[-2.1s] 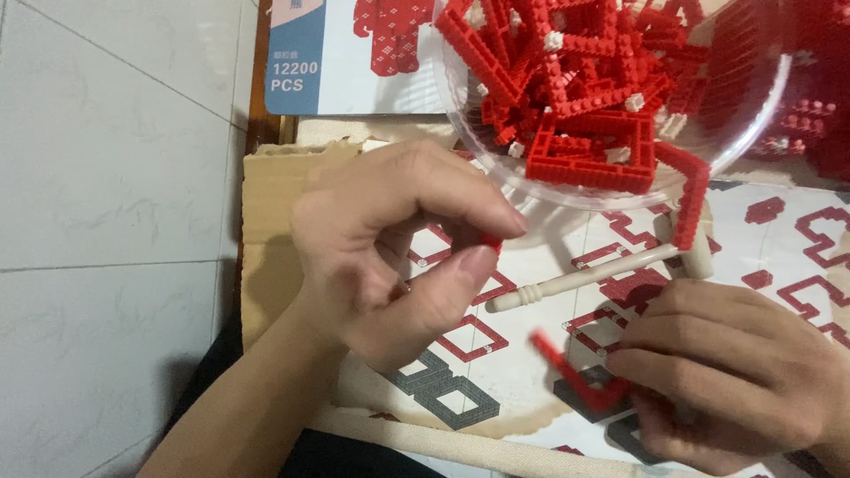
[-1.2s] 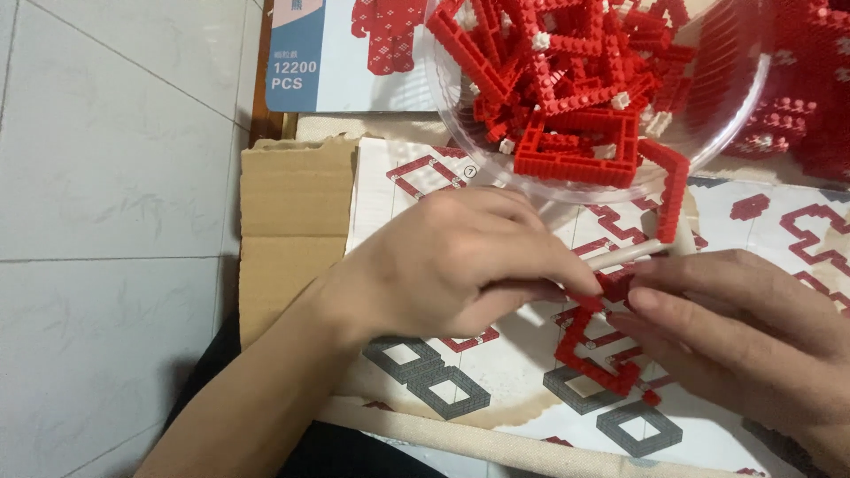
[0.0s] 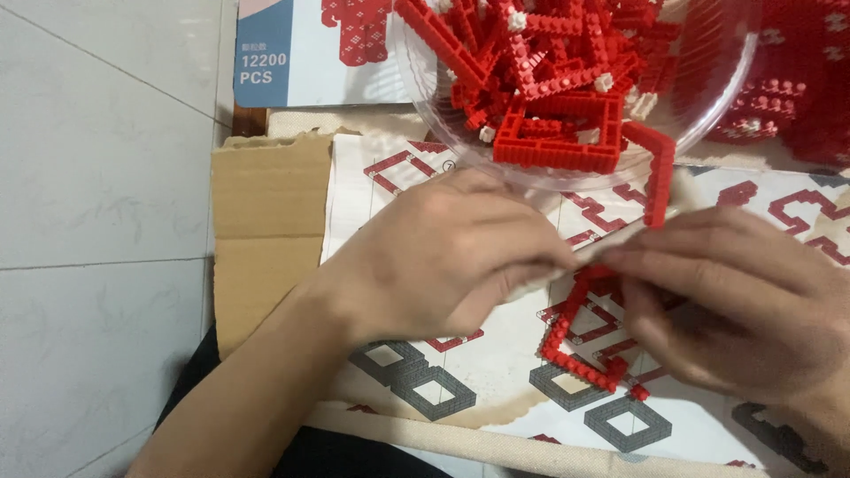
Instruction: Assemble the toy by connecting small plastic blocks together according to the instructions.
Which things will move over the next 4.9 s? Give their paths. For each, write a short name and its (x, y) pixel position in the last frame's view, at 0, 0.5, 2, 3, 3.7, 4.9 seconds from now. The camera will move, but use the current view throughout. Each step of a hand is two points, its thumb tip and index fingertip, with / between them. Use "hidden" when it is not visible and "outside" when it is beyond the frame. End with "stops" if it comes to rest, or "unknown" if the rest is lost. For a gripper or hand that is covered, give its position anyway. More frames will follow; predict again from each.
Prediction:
red U-shaped block frame: (552, 343) (563, 357) (523, 315) (539, 317) (539, 321) (556, 334)
short red block piece: (662, 280) (707, 264) (633, 262) (582, 266) (572, 264) hidden
left hand: (552, 277)/(575, 269) (540, 408)/(598, 319) (528, 324)/(492, 326) (540, 367)/(576, 228) (551, 367)/(571, 238) (564, 360)/(574, 259)
right hand: (630, 266)/(612, 254) (746, 274)/(686, 234) (623, 293)/(653, 269) (589, 291)/(607, 275) (583, 303)/(583, 276) (590, 304)/(599, 282)

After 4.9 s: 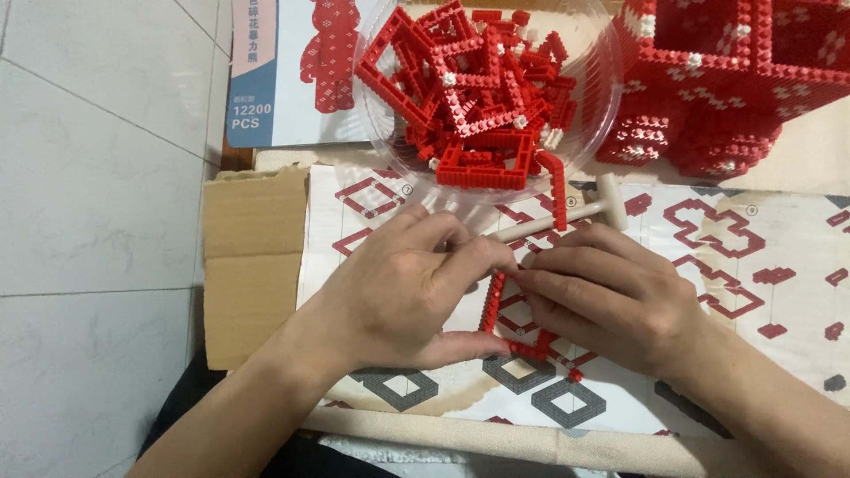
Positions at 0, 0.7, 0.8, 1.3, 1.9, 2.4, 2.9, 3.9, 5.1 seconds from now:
red U-shaped block frame: (490, 319) (490, 321) (489, 319) (489, 317) (489, 318) (489, 319) (489, 317) (512, 333) (512, 329)
short red block piece: hidden hidden (523, 274) hidden hidden hidden hidden (553, 299) (548, 295)
left hand: (508, 349)/(504, 259) (506, 347)/(498, 266) (510, 350)/(495, 269) (507, 353)/(499, 268) (506, 353)/(498, 268) (506, 352)/(498, 269) (511, 355)/(498, 276) (526, 305)/(550, 270) (527, 301)/(546, 274)
right hand: (521, 297)/(525, 277) (515, 289)/(518, 275) (512, 284)/(523, 262) (526, 296)/(526, 273) (522, 298)/(525, 273) (523, 297)/(526, 274) (527, 294)/(526, 276) (568, 323)/(572, 293) (561, 316)/(565, 285)

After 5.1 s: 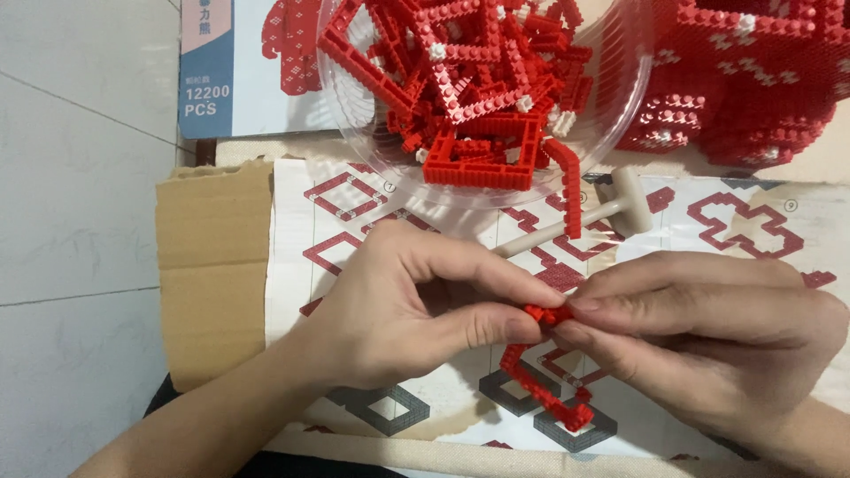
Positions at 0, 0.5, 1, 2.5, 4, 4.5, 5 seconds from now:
red U-shaped block frame: (515, 358) (515, 359) (516, 362) (533, 332) (548, 294) (553, 296) (561, 308)
short red block piece: (558, 315) (555, 315) (560, 308) (541, 296) hidden hidden hidden
small cream mallet: (564, 227) (564, 227) (564, 227) (564, 227) (469, 292) (483, 297) (475, 293)
left hand: (534, 331)/(557, 296) (529, 336)/(553, 295) (528, 334)/(555, 289) (521, 314)/(546, 289) (430, 299)/(385, 318) (444, 325)/(394, 323) (433, 303)/(392, 321)
right hand: (573, 338)/(578, 304) (567, 351)/(568, 306) (563, 335)/(571, 297) (551, 316)/(570, 307) (559, 357)/(568, 352) (562, 356)/(572, 358) (583, 349)/(558, 313)

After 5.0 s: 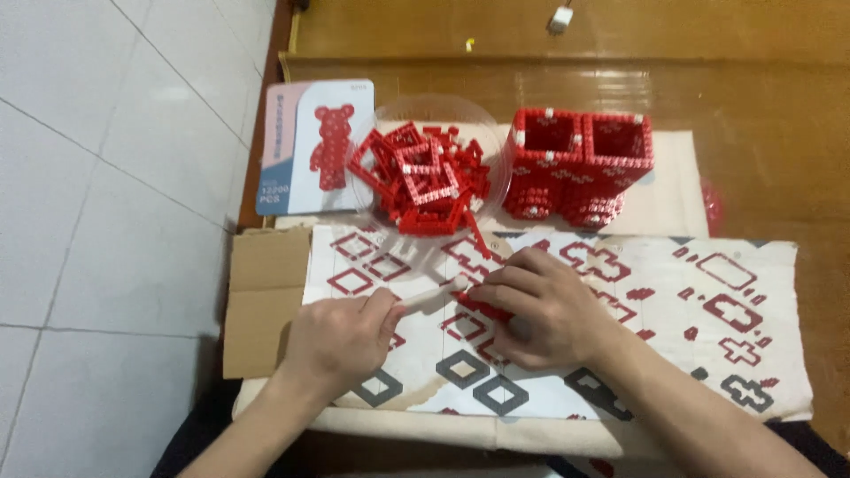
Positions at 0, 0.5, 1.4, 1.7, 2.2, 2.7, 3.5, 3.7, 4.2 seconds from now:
small cream mallet: (428, 296) (424, 256) (424, 247) (429, 252) (426, 255) (429, 252) (452, 243) (463, 247) (454, 243)
left hand: (403, 302)/(378, 322) (400, 266)/(393, 269) (407, 263)/(392, 254) (407, 258)/(394, 256) (407, 262)/(391, 264) (409, 265)/(392, 265) (437, 246)/(417, 252) stops

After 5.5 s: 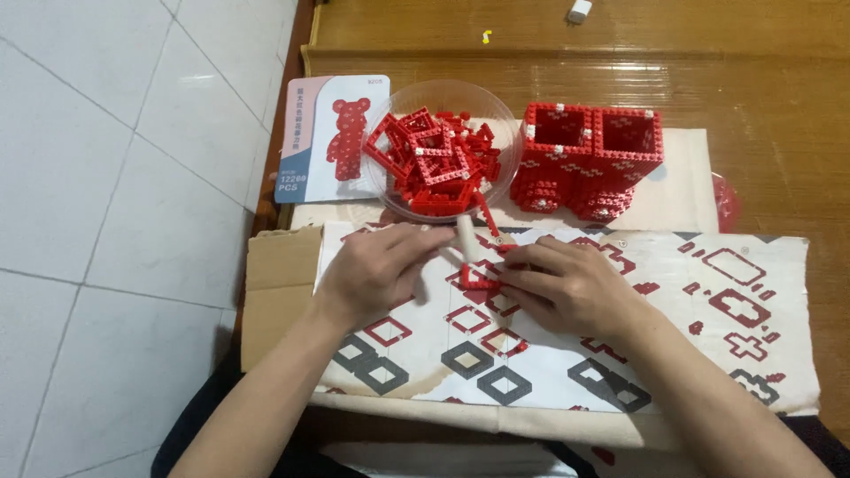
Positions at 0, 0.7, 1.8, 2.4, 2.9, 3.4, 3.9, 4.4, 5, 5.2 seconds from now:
red U-shaped block frame: (483, 276) (488, 269) (493, 274) (503, 273) (500, 264) stops
small cream mallet: (458, 239) (455, 255) (427, 172) (292, 63) (316, 76) (325, 95) (302, 45) (371, 80) (382, 70) (369, 69)
clear plastic bowl of red blocks: (441, 150) (441, 150) (441, 150) (441, 150) (443, 145) (441, 145) (439, 143) (449, 145) (471, 131) (471, 137)
red block bear legs: (588, 158) (588, 158) (588, 158) (588, 158) (588, 158) (588, 158) (588, 158) (592, 158) (613, 130) (621, 140)
left hand: (441, 255)/(452, 240) (445, 266)/(442, 261) (398, 181)/(402, 164) (310, 91)/(266, 44) (348, 100)/(289, 46) (360, 118)/(298, 64) (343, 68)/(287, 27) (401, 86)/(376, 55) (400, 71)/(379, 51) (378, 68)/(360, 42)
right hand: (502, 289)/(500, 281) (506, 273)/(503, 270) (502, 292)/(502, 272) (522, 275)/(529, 260) (510, 247)/(520, 238) (503, 175)/(515, 163) (545, 182)/(569, 91) (567, 168)/(587, 102) (591, 133)/(626, 39) (569, 223)/(589, 196)

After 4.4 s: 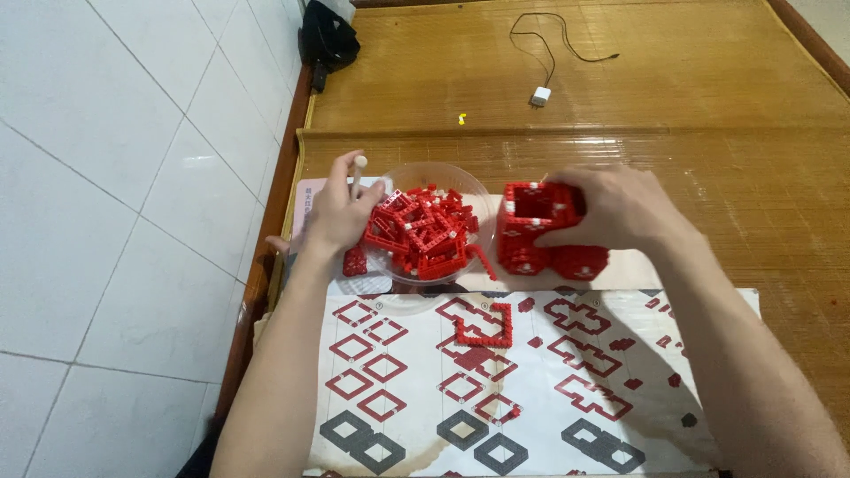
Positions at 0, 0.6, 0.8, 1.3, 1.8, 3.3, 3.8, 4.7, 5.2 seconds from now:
red U-shaped block frame: (485, 331) (485, 331) (485, 331) (494, 334) (539, 341) (536, 340) (560, 335) (556, 326) (518, 405)
small cream mallet: (357, 173) (366, 163) (354, 163) (474, 310) (505, 309) (488, 349) (455, 324) stops
clear plastic bowl of red blocks: (429, 224) (447, 210) stops
red block bear legs: (555, 230) (570, 205) (580, 214) stops
left hand: (384, 180)/(361, 154) (383, 167)/(363, 150) (364, 165)/(347, 144) (461, 283)/(475, 291) (485, 314)/(496, 305) (477, 338)/(472, 331) (482, 428)/(463, 427) (473, 328)/(467, 337) (436, 269)/(426, 275)
right hand: (534, 242)/(544, 184) (550, 211)/(568, 136) (542, 290)/(555, 267) (500, 342)/(495, 315) (548, 359)/(544, 341) (549, 351)/(546, 336) (561, 343)/(568, 331) (541, 366)/(557, 294) (541, 345)/(540, 356)

